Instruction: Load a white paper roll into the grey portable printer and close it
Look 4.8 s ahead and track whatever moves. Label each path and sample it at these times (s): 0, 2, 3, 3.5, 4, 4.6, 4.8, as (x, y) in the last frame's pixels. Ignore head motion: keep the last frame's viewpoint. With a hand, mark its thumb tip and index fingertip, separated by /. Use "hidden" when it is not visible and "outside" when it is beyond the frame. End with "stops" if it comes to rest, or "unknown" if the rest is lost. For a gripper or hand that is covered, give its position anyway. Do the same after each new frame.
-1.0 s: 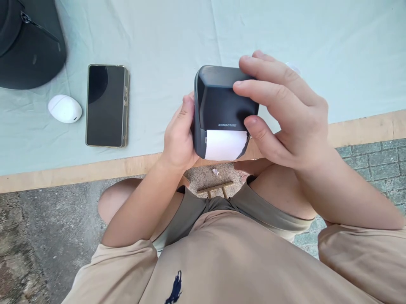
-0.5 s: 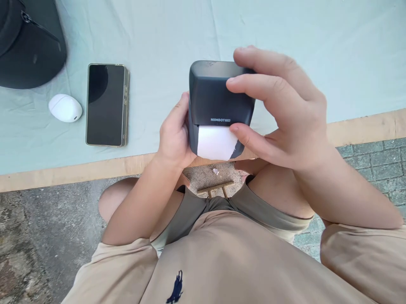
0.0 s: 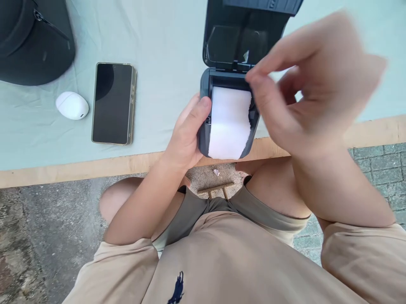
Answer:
grey portable printer: (231, 95) (234, 99) (235, 102) (233, 98) (231, 95) (237, 100) (231, 107)
white paper roll with narrow core: (230, 110) (343, 63) stops
white paper roll with wide black core: hidden (282, 84) (259, 96) (241, 104) (241, 106) (240, 114) (239, 131)
left hand: (206, 92)/(222, 96) (213, 92)/(228, 94) (216, 97)/(226, 93) (215, 95)/(223, 94) (230, 119)/(220, 94) (232, 129)/(219, 87) (231, 125)/(216, 89)
right hand: (260, 90)/(242, 90) (322, 92)/(392, 2) unknown

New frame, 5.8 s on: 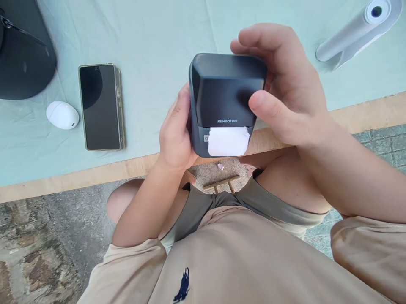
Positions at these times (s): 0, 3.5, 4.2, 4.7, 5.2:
grey portable printer: (226, 103) (222, 93) (222, 85) (218, 98) (219, 99)
white paper roll with narrow core: (355, 32) hidden hidden (232, 81) (239, 83)
white paper roll with wide black core: (228, 141) (271, 76) (271, 76) (271, 76) hidden
left hand: (182, 83)/(219, 74) (201, 87)/(214, 76) (197, 87)/(209, 75) (203, 95)/(208, 78) (205, 96)/(208, 74)

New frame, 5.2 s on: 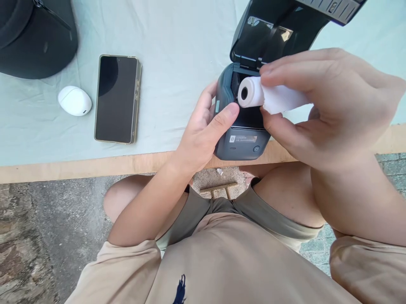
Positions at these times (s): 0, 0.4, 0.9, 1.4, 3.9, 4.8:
grey portable printer: (246, 106) (246, 99) (246, 97) (249, 98) (254, 112) (253, 113)
white paper roll with narrow core: (266, 94) (256, 102) (247, 102) (251, 101) (242, 153) (242, 150)
left hand: (235, 101)/(238, 81) (233, 100)/(238, 83) (240, 110)/(235, 85) (252, 118)/(240, 84) (249, 109)/(246, 87) (232, 99)/(247, 92)
right hand: (278, 113)/(263, 88) (273, 110)/(261, 108) (262, 125)/(260, 116) (262, 117)/(257, 106) (265, 136)/(261, 85) (264, 135)/(260, 89)

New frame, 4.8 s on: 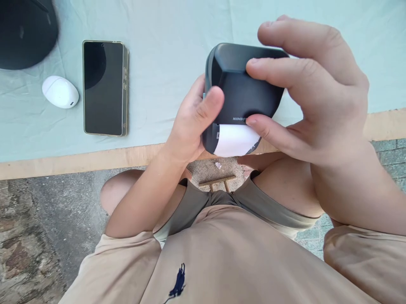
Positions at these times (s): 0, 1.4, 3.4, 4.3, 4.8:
grey portable printer: (243, 97) (242, 81) (248, 80) (243, 86) (233, 84)
white paper roll with narrow core: (236, 140) (245, 101) (331, 39) stops
white paper roll with wide black core: hidden (283, 77) (283, 77) (258, 85) (245, 89)
left hand: (219, 80)/(237, 75) (224, 81)/(233, 76) (230, 87)/(240, 72) (231, 87)/(238, 73) (233, 90)/(235, 77)
right hand: (255, 121)/(249, 69) (303, 64)/(288, 44) (293, 95)/(322, 31) unknown

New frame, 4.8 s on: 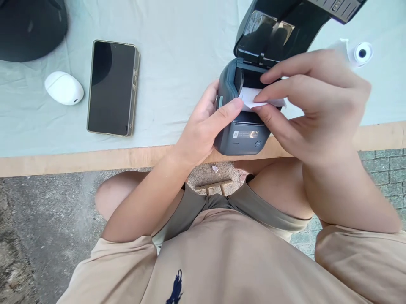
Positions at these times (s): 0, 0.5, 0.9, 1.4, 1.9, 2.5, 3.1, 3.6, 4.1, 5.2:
grey portable printer: (247, 93) (251, 91) (255, 94) (255, 101) (256, 107) (254, 105) (260, 94) (250, 95) (249, 94) (242, 89)
white paper roll with wide black core: (259, 98) (254, 107) (257, 112) (259, 135) (255, 145) (256, 138) (261, 106) (255, 111) (365, 70) (297, 96)
left hand: (248, 98)/(248, 87) (258, 117)/(238, 73) (255, 132)/(237, 64) (260, 134)/(237, 63) (254, 110)/(249, 89) (217, 84)/(253, 78) (242, 100)/(249, 87) (241, 97)/(245, 94) (235, 95)/(243, 88) (223, 79)/(250, 75)
right hand: (263, 109)/(260, 104) (268, 124)/(272, 115) (347, 40)/outside (273, 110)/(269, 57) (263, 126)/(269, 72) (276, 117)/(271, 55) unknown

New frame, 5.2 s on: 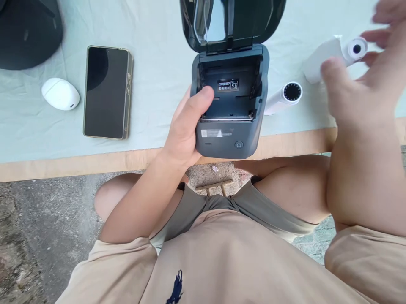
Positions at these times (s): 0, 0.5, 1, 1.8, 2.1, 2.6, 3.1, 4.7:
grey portable printer: (230, 91) (219, 82) (226, 82) (222, 79) (228, 79) (230, 79) (227, 96) (233, 84)
white paper roll with narrow core: (335, 56) (383, 27) hidden (223, 101) (230, 101) (235, 106) (234, 132) (237, 101)
left hand: (210, 82)/(237, 77) (208, 77)/(216, 71) (211, 83)/(218, 76) (209, 87)/(212, 80) (229, 115)/(212, 77) (234, 119)/(217, 76) (218, 98)/(208, 66) (213, 82)/(223, 78)
right hand: (324, 70)/(367, 12) (351, 53)/outside (288, 100)/(270, 64) (234, 119)/(235, 114) (237, 119)/(238, 108) (299, 28)/outside (252, 107)/(245, 98) (272, 66)/(264, 85)

